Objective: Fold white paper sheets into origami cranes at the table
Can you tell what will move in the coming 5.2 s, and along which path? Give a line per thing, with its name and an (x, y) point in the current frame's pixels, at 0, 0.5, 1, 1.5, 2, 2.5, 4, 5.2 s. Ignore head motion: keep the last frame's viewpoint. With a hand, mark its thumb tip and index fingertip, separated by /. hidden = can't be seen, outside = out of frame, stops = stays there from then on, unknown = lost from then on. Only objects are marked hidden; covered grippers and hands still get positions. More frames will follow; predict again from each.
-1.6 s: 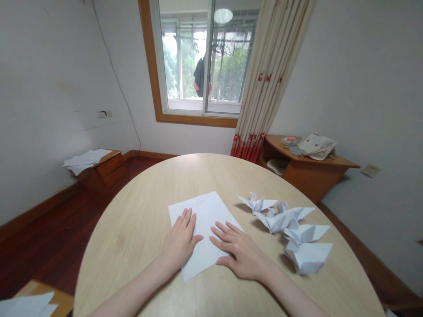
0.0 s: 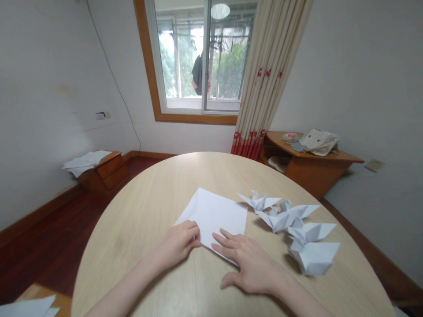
square white paper sheet: (211, 221) (211, 219) (211, 222) (213, 223) (211, 225) (213, 230) (211, 237) (206, 235)
left hand: (199, 242)/(198, 246) (203, 244)/(196, 241) (204, 243)/(195, 247) (199, 244)/(191, 251) (203, 251)/(194, 258) (210, 261)/(200, 269) (210, 283)/(214, 233) (215, 275)/(208, 235)
right hand: (218, 288)/(209, 246) (221, 243)/(211, 242) (226, 230)/(226, 234) (231, 224)/(233, 229) (232, 229)/(227, 212) (218, 246)/(213, 243) (221, 248)/(215, 248) (223, 239)/(212, 219)

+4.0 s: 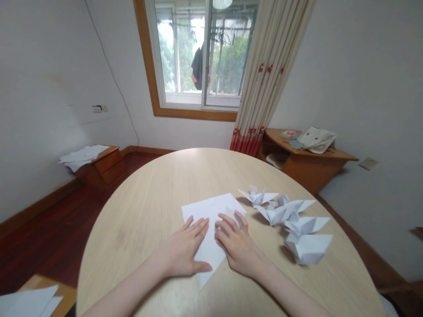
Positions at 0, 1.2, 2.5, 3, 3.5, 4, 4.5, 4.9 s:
square white paper sheet: (211, 230) (206, 228) (202, 222) stops
left hand: (211, 272)/(214, 226) (215, 265)/(208, 228) (216, 252)/(218, 235) (209, 241)/(219, 235) stops
right hand: (221, 240)/(215, 240) (223, 232)/(213, 212) (223, 226)/(232, 229) (223, 230)/(229, 237) (223, 240)/(228, 247) (224, 256)/(227, 265) (225, 272)/(227, 282) (226, 280)/(229, 289)

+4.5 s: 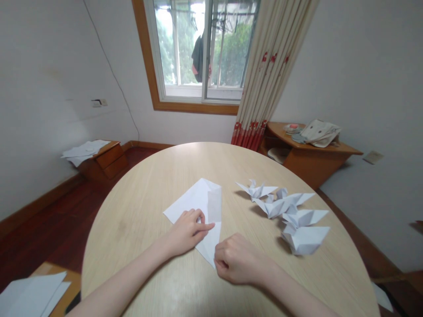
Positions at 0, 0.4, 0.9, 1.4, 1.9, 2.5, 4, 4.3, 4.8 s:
square white paper sheet: (200, 215) (200, 214) (200, 214) (199, 213) (198, 210) (199, 209) (196, 216) (199, 228) (193, 243)
left hand: (207, 231)/(218, 227) (208, 230)/(217, 227) (211, 237)/(211, 226) (210, 234)/(208, 211) (212, 233)/(211, 226) (215, 242)/(213, 230) (210, 225)/(200, 239) (215, 231)/(202, 240) (211, 256)/(195, 251)
right hand: (223, 261)/(224, 270) (222, 268)/(226, 276) (217, 235)/(223, 246) (222, 225)/(213, 214) (227, 223)/(211, 207) (225, 227)/(211, 223) (224, 215)/(225, 223) (227, 213)/(225, 221) (222, 219)/(223, 226)

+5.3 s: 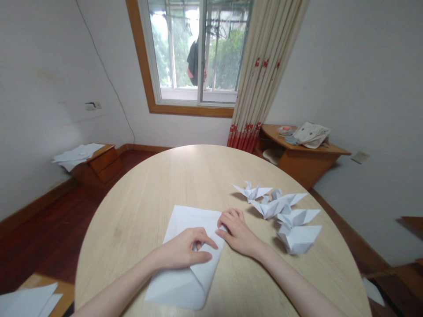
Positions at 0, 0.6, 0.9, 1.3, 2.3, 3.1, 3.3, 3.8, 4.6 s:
square white paper sheet: (190, 248) (185, 259) (184, 259) (184, 260) (187, 260) (193, 265) stops
left hand: (210, 258)/(217, 252) (208, 251)/(207, 250) (207, 249)/(205, 247) (204, 247)/(207, 248) (208, 249)/(215, 247) (211, 258)/(217, 249) (211, 265)/(217, 253) (210, 267)/(217, 251) (210, 265)/(215, 249)
right hand: (217, 230)/(220, 231) (213, 240)/(218, 237) (213, 237)/(217, 238) (215, 235)/(217, 238) (214, 232)/(210, 221) (217, 226)/(222, 233) (216, 229)/(223, 237) (220, 217)/(226, 228) (221, 220)/(225, 229)

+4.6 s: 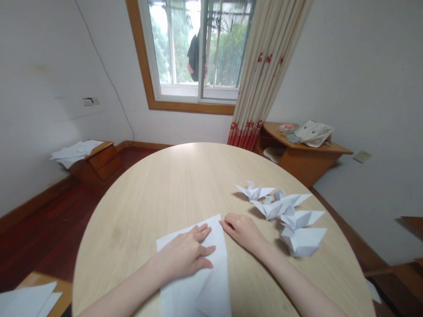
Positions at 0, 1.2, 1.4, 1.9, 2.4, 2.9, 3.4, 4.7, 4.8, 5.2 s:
square white paper sheet: (195, 269) (195, 267) (195, 267) (195, 268) (194, 265) (200, 266) (200, 265) (190, 246) (189, 242) (187, 234)
left hand: (212, 267)/(217, 250) (210, 259)/(218, 252) (209, 259)/(217, 252) (210, 260)/(217, 252) (211, 253)/(216, 233) (207, 255)/(212, 229) (213, 261)/(211, 227) (199, 231)/(197, 207) (198, 229)/(196, 206) (193, 224)/(191, 207)
right hand: (222, 221)/(226, 230) (230, 251)/(246, 253) (230, 254)/(245, 260) (232, 255)/(245, 261) (226, 250)/(241, 254) (223, 229)/(224, 233) (226, 230)/(221, 229) (221, 229)/(210, 218) (221, 230)/(210, 218) (220, 236)/(210, 227)

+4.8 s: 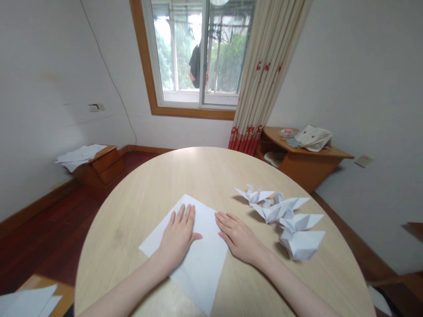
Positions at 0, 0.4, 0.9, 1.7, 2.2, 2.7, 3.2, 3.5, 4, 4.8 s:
square white paper sheet: (189, 245) (187, 237) (188, 222) (190, 221) (196, 225) (199, 227) (205, 219) (206, 218) (207, 216) (208, 213)
left hand: (198, 232)/(197, 209) (194, 226)/(192, 210) (187, 221)/(189, 211) (192, 222)/(195, 211) (200, 228)/(200, 212) (202, 232)/(200, 213) (214, 257)/(207, 220) (213, 254)/(210, 229) (211, 245)/(205, 245) (197, 237)/(193, 243)
right hand: (221, 233)/(211, 221) (219, 239)/(210, 230) (218, 246)/(209, 247) (211, 270)/(197, 270) (220, 243)/(205, 234) (219, 238)/(206, 224) (219, 233)/(209, 218) (218, 233)/(211, 218) (217, 245)/(208, 229) (225, 244)/(211, 236)

